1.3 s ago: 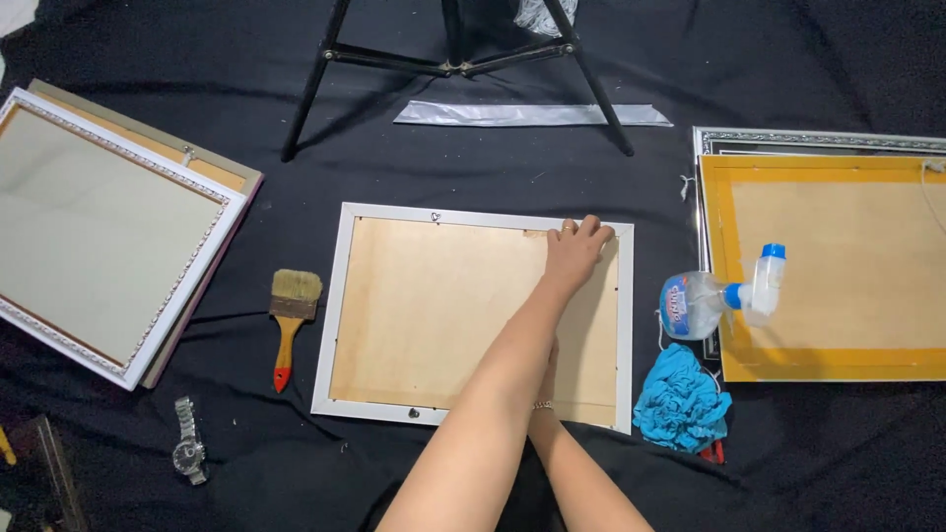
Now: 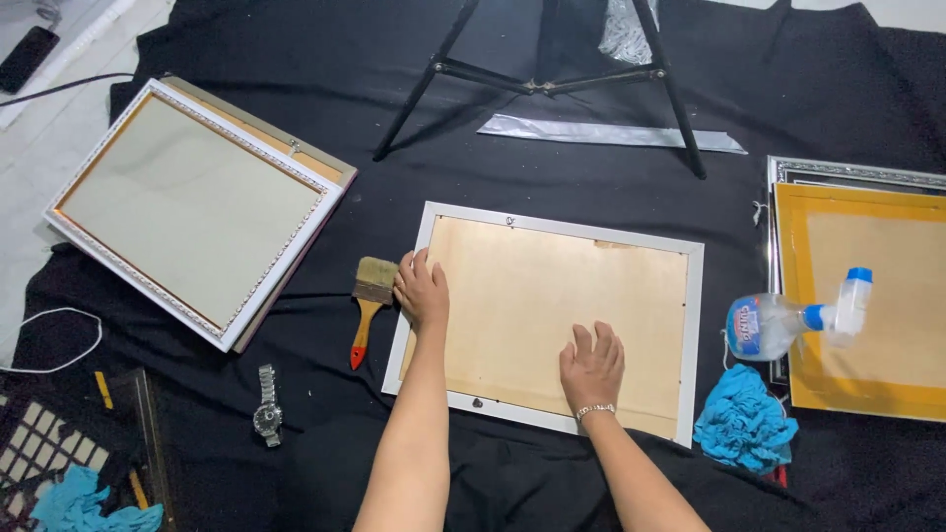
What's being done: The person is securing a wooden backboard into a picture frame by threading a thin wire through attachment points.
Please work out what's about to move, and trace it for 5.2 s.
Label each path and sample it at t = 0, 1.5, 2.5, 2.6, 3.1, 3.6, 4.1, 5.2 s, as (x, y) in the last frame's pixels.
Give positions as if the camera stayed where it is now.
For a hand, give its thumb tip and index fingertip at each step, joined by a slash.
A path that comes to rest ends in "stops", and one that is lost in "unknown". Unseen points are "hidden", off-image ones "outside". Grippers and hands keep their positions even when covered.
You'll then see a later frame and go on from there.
crumpled blue cloth: (743, 421) (743, 421) (743, 421) (743, 421) (743, 421) (743, 421) (743, 421) (831, 426)
left hand: (440, 265)/(426, 251) (437, 347)/(414, 324) (438, 344)/(417, 314) (457, 350)/(447, 317) (556, 434)/(559, 383) (557, 431)/(559, 382) stops
right hand: (569, 347)/(577, 331) (574, 343)/(583, 328) (633, 378)/(628, 370) (644, 400)/(641, 390) (580, 419)/(587, 406) (572, 406)/(582, 406) (571, 400)/(580, 399) (811, 446)/(835, 445)

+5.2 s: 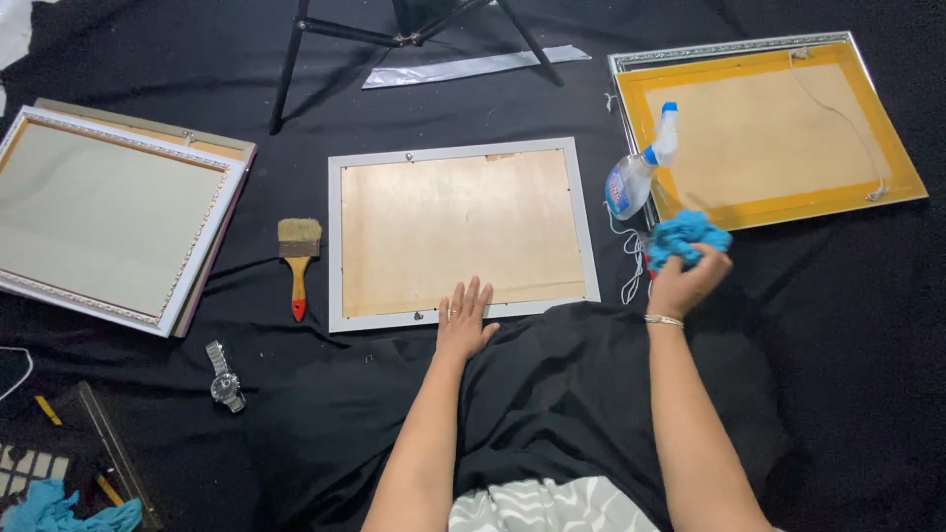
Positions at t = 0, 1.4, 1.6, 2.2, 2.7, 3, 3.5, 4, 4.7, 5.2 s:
paintbrush with red-tipped wooden handle: (299, 263) (308, 260) (310, 261) (322, 257) (409, 270) (378, 276) (404, 284) (592, 277) (440, 284) (406, 290)
crumpled blue cloth: (687, 238) (669, 272) stops
left hand: (497, 325)/(488, 286) (336, 292)/(323, 270) (325, 308)/(299, 293) (343, 281)/(345, 295) (412, 309)/(408, 323) (313, 287)/(331, 293) (342, 284)/(350, 288) (353, 285)/(359, 288) (342, 290)/(345, 292) (339, 292)/(341, 293)
right hand: (680, 260)/(691, 248) (627, 268)/(640, 235) (612, 272)/(614, 244) (557, 280)/(546, 267) (409, 289)/(404, 284) (364, 265)/(380, 272) (400, 279)/(424, 284) (599, 262)/(619, 279) (442, 278)/(446, 283) (411, 291)/(412, 284)

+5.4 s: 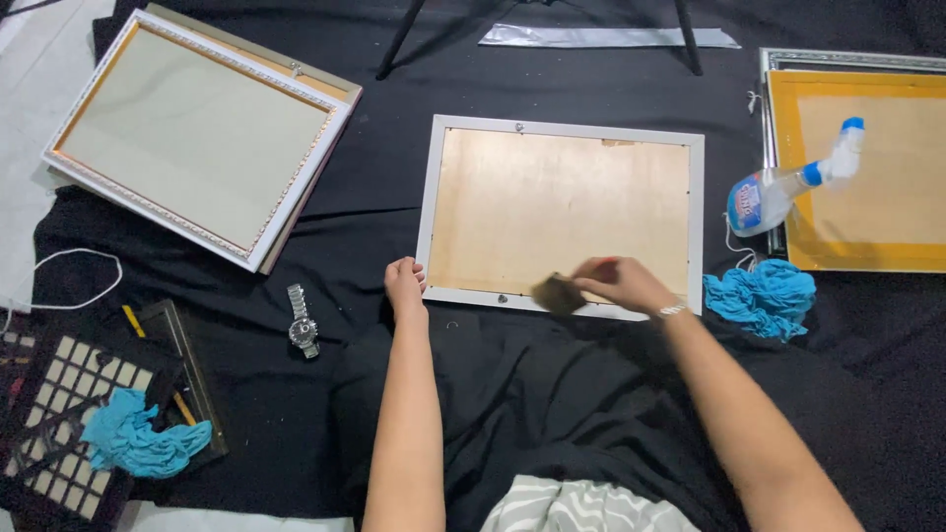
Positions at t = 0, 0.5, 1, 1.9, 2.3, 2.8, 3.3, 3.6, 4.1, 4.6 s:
paintbrush with red-tipped wooden handle: (573, 287) (712, 288) (695, 206) (682, 157) (563, 154) (433, 112) (464, 171) (453, 244) (564, 276) (572, 244)
right hand: (573, 283)/(583, 283) (713, 283)/(738, 298) (694, 192)/(712, 208) (688, 167)/(683, 153) (556, 157)/(557, 148) (431, 113)/(433, 110) (463, 165)/(462, 165) (454, 247)/(456, 244) (571, 275)/(570, 273) (572, 245)/(570, 240)

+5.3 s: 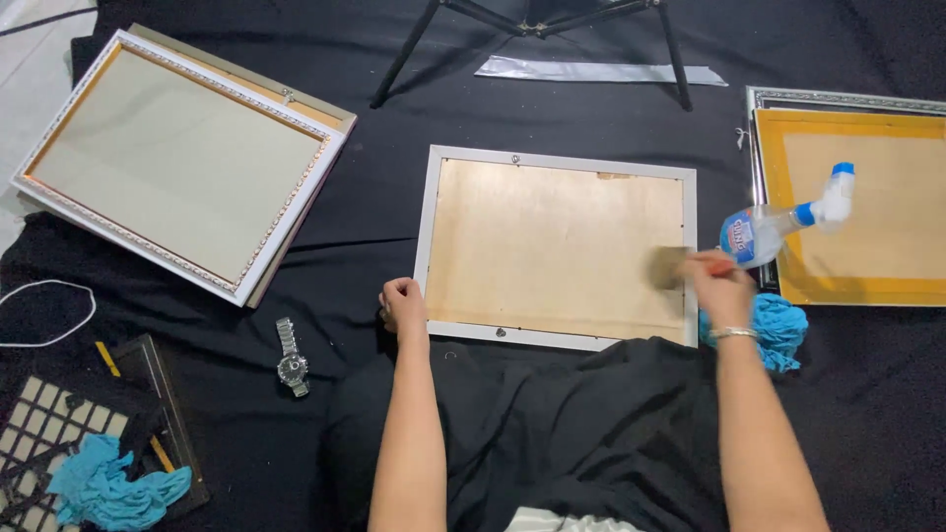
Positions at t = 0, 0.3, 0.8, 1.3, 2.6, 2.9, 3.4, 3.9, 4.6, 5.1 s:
paintbrush with red-tipped wooden handle: (684, 266) (594, 237) (532, 225) (696, 203) (698, 180) (714, 187) (680, 269) (780, 296) (822, 282) (822, 277)
right hand: (697, 264)/(691, 260) (598, 241)/(595, 231) (533, 220)/(541, 219) (693, 204)/(696, 209) (704, 174)/(722, 185) (704, 197)/(707, 192) (659, 296)/(660, 277) (745, 325)/(746, 305) (770, 298)/(778, 281) (737, 288)/(772, 273)

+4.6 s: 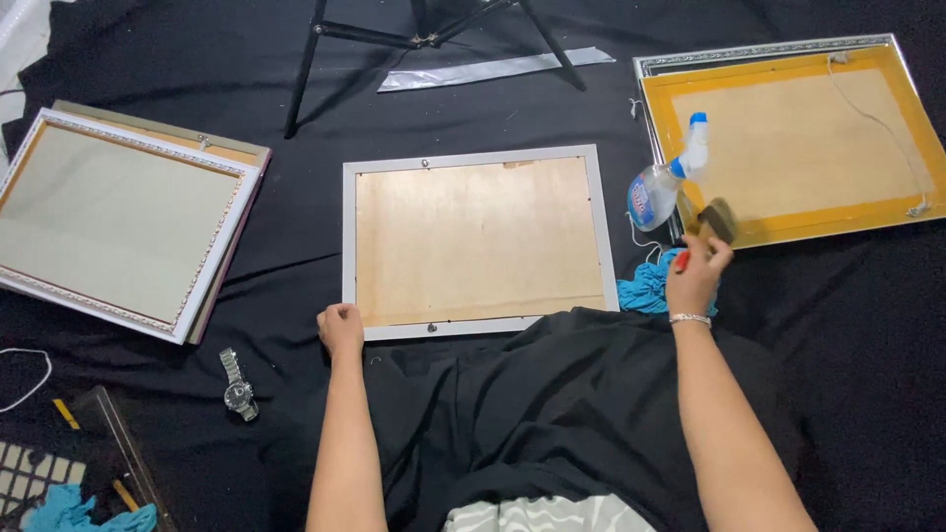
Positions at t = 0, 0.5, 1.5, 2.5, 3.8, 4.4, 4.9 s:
paintbrush with red-tipped wooden handle: (705, 232) (708, 227) (685, 243) stops
thin white string: (646, 245) (646, 245) (624, 243) (557, 303) (567, 230) (508, 261) (496, 239)
left hand: (351, 308)/(351, 310) (354, 308)/(352, 310) (357, 310)/(356, 309) (485, 304)/(506, 308) (302, 317)/(306, 300) (356, 292)/(359, 282) (399, 313)/(383, 293)
right hand: (681, 257)/(682, 240) (650, 254)/(680, 234) (636, 251)/(642, 256) (535, 316)/(525, 297) (842, 98)/(793, 127) (524, 196)/(523, 160) (495, 335)/(489, 330)

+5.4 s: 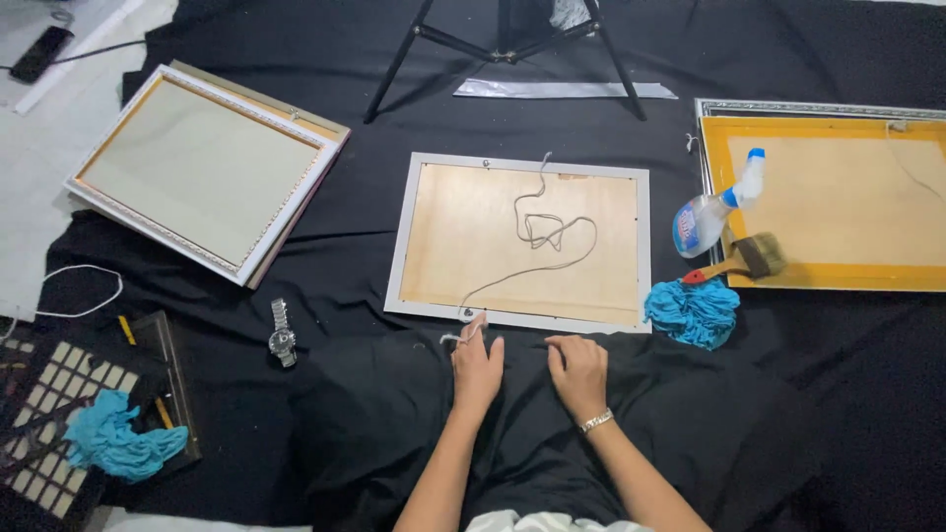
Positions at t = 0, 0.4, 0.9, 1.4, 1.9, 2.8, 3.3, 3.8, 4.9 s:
thin white string: (545, 241) (554, 244) (560, 260) (555, 254) (546, 250) (517, 273) (529, 278) (530, 135) (486, 128)
left hand: (503, 342)/(487, 317) (481, 300)/(481, 295) (473, 276)/(472, 264) (464, 270)/(474, 263) (418, 283)/(408, 274) (480, 338)/(476, 338) (434, 305)/(415, 294) (446, 282)/(443, 285) (470, 301)/(472, 290)
right hand: (553, 348)/(547, 345) (565, 337)/(561, 334) (545, 302)/(541, 288) (472, 303)/(470, 283) (505, 295)/(509, 296) (530, 267)/(527, 266) (531, 321)/(518, 319) (585, 131)/(582, 81) (489, 313)/(490, 305)

